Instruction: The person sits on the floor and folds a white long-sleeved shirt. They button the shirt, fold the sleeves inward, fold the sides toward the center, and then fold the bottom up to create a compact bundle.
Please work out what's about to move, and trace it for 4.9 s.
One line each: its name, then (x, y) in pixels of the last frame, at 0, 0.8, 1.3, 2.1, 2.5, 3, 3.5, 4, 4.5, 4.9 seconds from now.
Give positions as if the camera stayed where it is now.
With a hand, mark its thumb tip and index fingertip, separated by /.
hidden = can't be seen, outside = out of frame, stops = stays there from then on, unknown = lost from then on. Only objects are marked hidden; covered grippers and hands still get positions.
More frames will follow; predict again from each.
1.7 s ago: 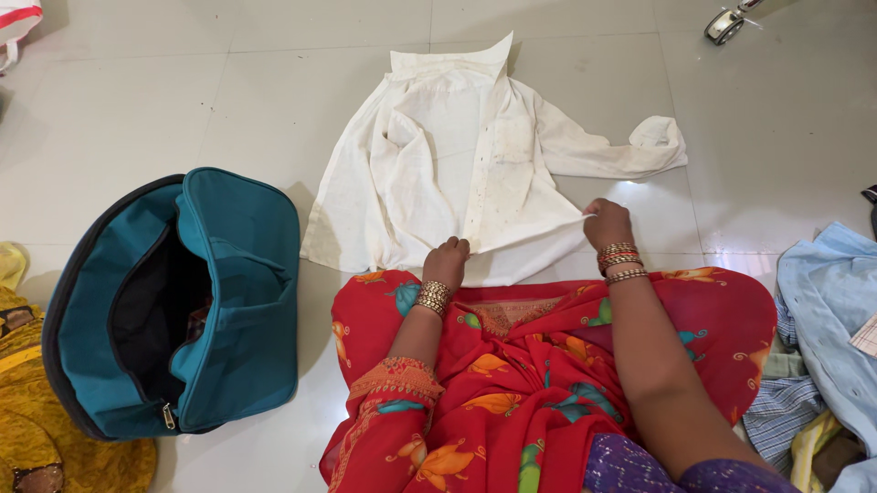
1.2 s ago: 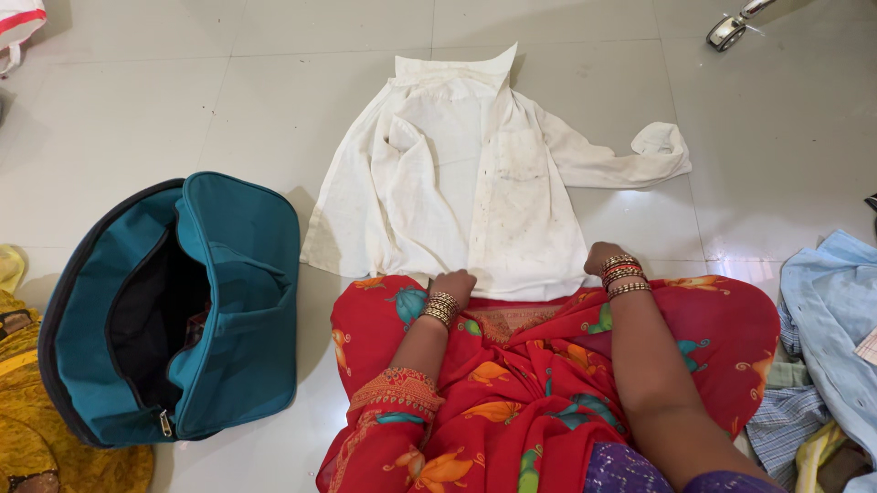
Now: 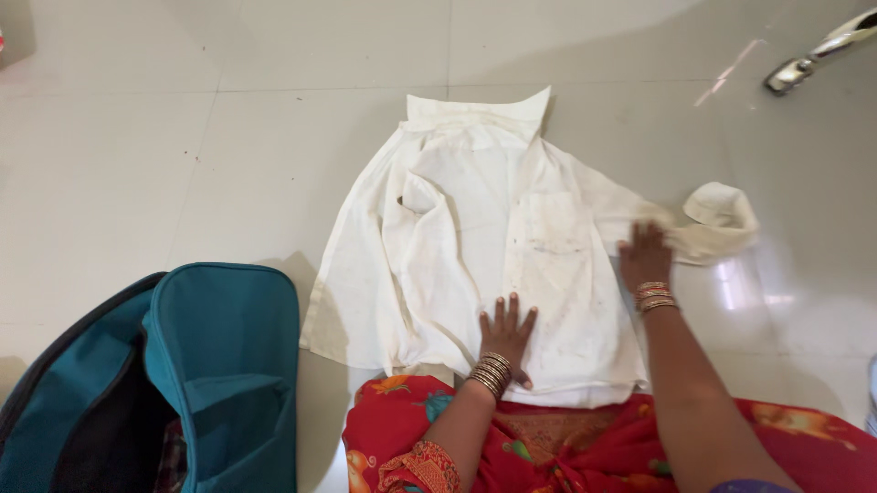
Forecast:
white long-sleeved shirt: (496, 249) (513, 263) (513, 259) (516, 254) (517, 261) (515, 255) (522, 261) (537, 254) (545, 257) (549, 250)
left hand: (526, 389)/(533, 305) (535, 376)/(554, 316) (547, 413)/(561, 342) (566, 409)/(564, 366) (451, 302)/(438, 286) (342, 326)/(305, 328) (347, 284)/(341, 292) (542, 391)/(545, 372) (411, 311)/(395, 306) (425, 299)/(414, 311)
right hand: (622, 239)/(639, 217) (536, 185)/(559, 159) (483, 189)/(491, 165) (556, 183)/(569, 159) (544, 246)/(542, 230) (711, 303)/(713, 281) (676, 327)/(678, 309) (648, 332)/(648, 316) (520, 260)/(519, 247) (455, 178)/(458, 164)

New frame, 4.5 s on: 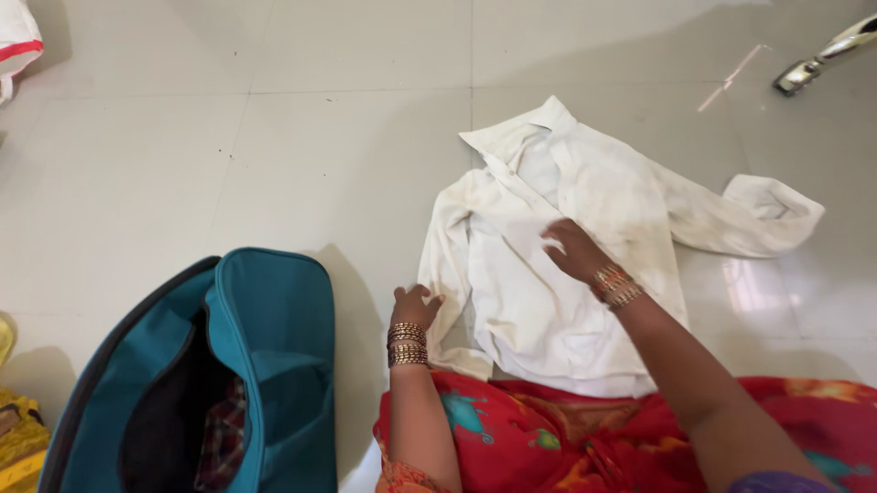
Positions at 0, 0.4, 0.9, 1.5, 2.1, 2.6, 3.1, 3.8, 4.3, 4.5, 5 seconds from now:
white long-sleeved shirt: (569, 246) (570, 241) (563, 238) (570, 241) (583, 248) (573, 253) (570, 244) (563, 245) (558, 247) (553, 246) (552, 241)
left hand: (441, 299)/(424, 295) (453, 289)/(441, 301) (402, 250)/(358, 249) (417, 250)/(367, 251) (438, 259)/(403, 246) (490, 317)/(474, 315) (490, 346)/(490, 324) (451, 346)/(451, 339) (445, 352)/(442, 351) (445, 358)/(439, 358) (484, 354)/(481, 336)
right hand: (547, 248)/(544, 237) (477, 174)/(480, 160) (541, 129)/(536, 122) (479, 173)/(476, 167) (458, 177)/(467, 155) (566, 202)/(562, 198) (601, 300)/(602, 296) (576, 342)/(574, 325) (578, 340)/(584, 331) (565, 379)/(560, 361) (600, 346)/(618, 317)

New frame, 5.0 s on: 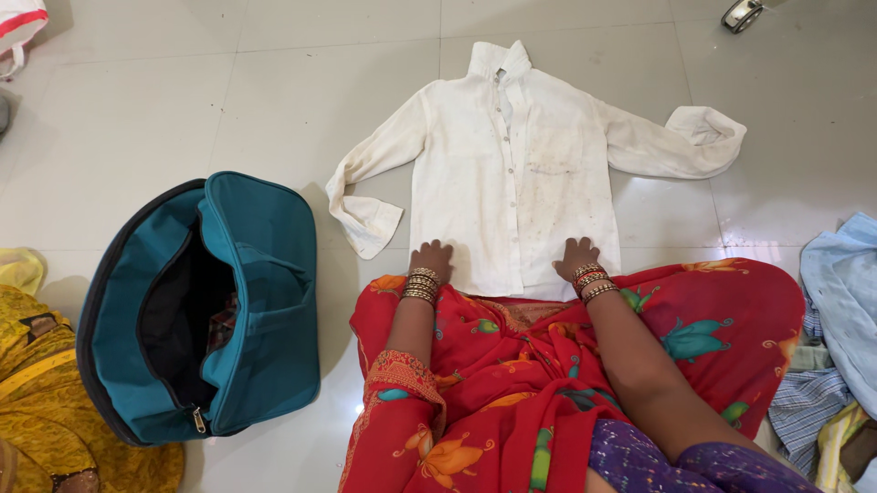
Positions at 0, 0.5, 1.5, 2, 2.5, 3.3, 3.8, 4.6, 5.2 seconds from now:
left hand: (448, 266)/(448, 254) (488, 302)/(467, 286) (483, 282)/(487, 279) (475, 286)/(471, 276) (489, 298)/(488, 282) (503, 265)/(503, 260) (504, 271)/(500, 261) (504, 265)/(502, 258) (508, 259)/(503, 256)
right hand: (553, 265)/(570, 241) (570, 254)/(594, 244) (515, 287)/(524, 280) (487, 295)/(492, 291) (519, 284)/(527, 280) (513, 261)/(522, 254) (515, 263)/(521, 257) (516, 257)/(518, 255) (506, 259)/(511, 260)

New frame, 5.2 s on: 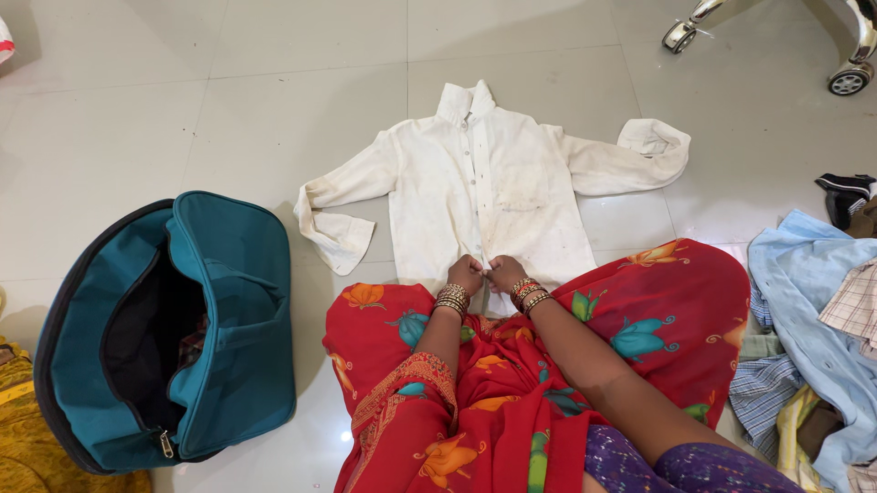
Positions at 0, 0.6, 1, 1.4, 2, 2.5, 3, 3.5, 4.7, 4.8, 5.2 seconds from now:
left hand: (484, 271)/(479, 269) (478, 268)/(475, 267) (477, 265)/(475, 264) (475, 267)/(474, 267) (472, 269)/(471, 269) (469, 269)/(469, 268) (473, 268)/(472, 269) (469, 268)/(469, 267) (461, 266)/(460, 262) (463, 268)/(461, 263) (470, 259)/(462, 261)

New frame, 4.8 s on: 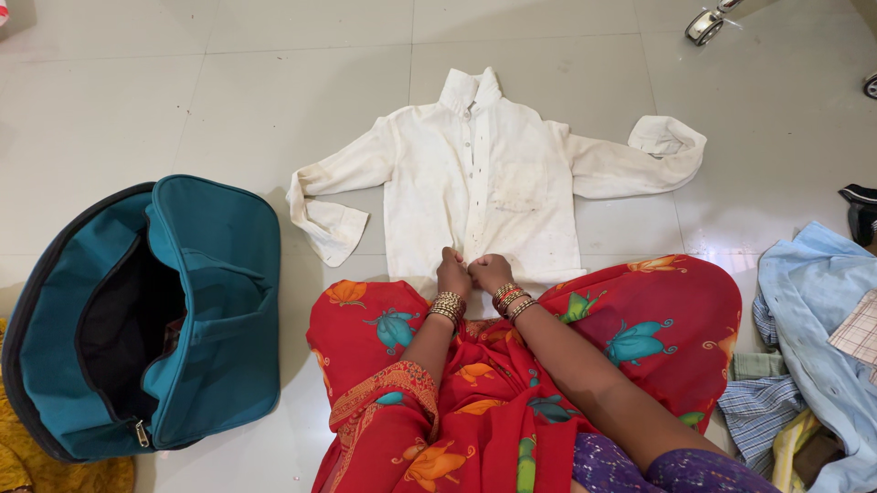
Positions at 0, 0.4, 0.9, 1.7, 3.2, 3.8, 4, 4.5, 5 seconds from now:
white long-sleeved shirt: (478, 189) (478, 185) (478, 186) (477, 184) (482, 203) (483, 204) (483, 203) (484, 205) (478, 208)
left hand: (457, 265)/(456, 260) (465, 256)/(458, 258) (464, 256)/(461, 260) (469, 274)/(465, 265) (484, 278)/(486, 273) stops
right hand: (468, 267)/(471, 273) (472, 259)/(474, 257) (474, 262)/(470, 263) (486, 260)/(482, 255) (492, 275)/(501, 273) stops

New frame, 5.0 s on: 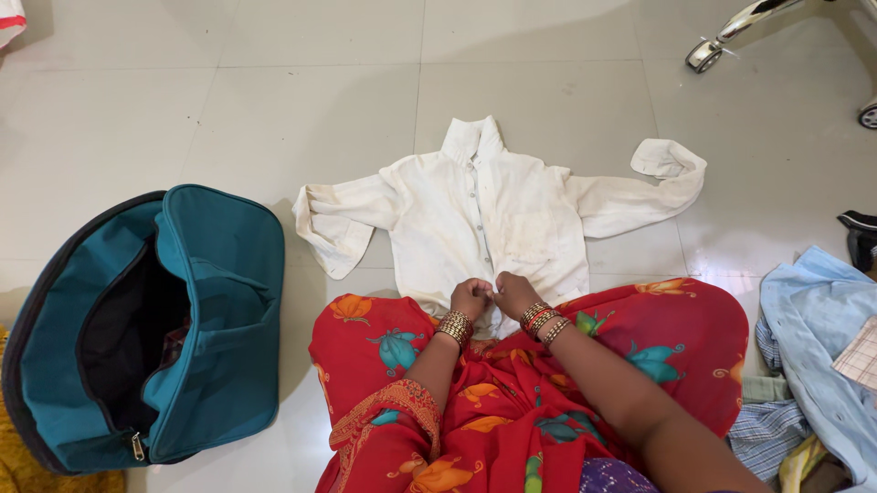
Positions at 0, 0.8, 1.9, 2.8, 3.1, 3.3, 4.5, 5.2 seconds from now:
left hand: (489, 291)/(490, 289) (489, 283)/(489, 291) (482, 283)/(479, 279) (488, 303)/(484, 276) (489, 318)/(493, 294) (503, 325)/(502, 301) (493, 299)/(501, 291) (495, 295)/(493, 294)
right hand: (490, 294)/(501, 288) (492, 291)/(495, 290) (492, 287)/(492, 292) (503, 288)/(497, 281) (504, 288)/(501, 286) (500, 281)/(499, 277) (508, 290)/(516, 288) (502, 293)/(507, 289)

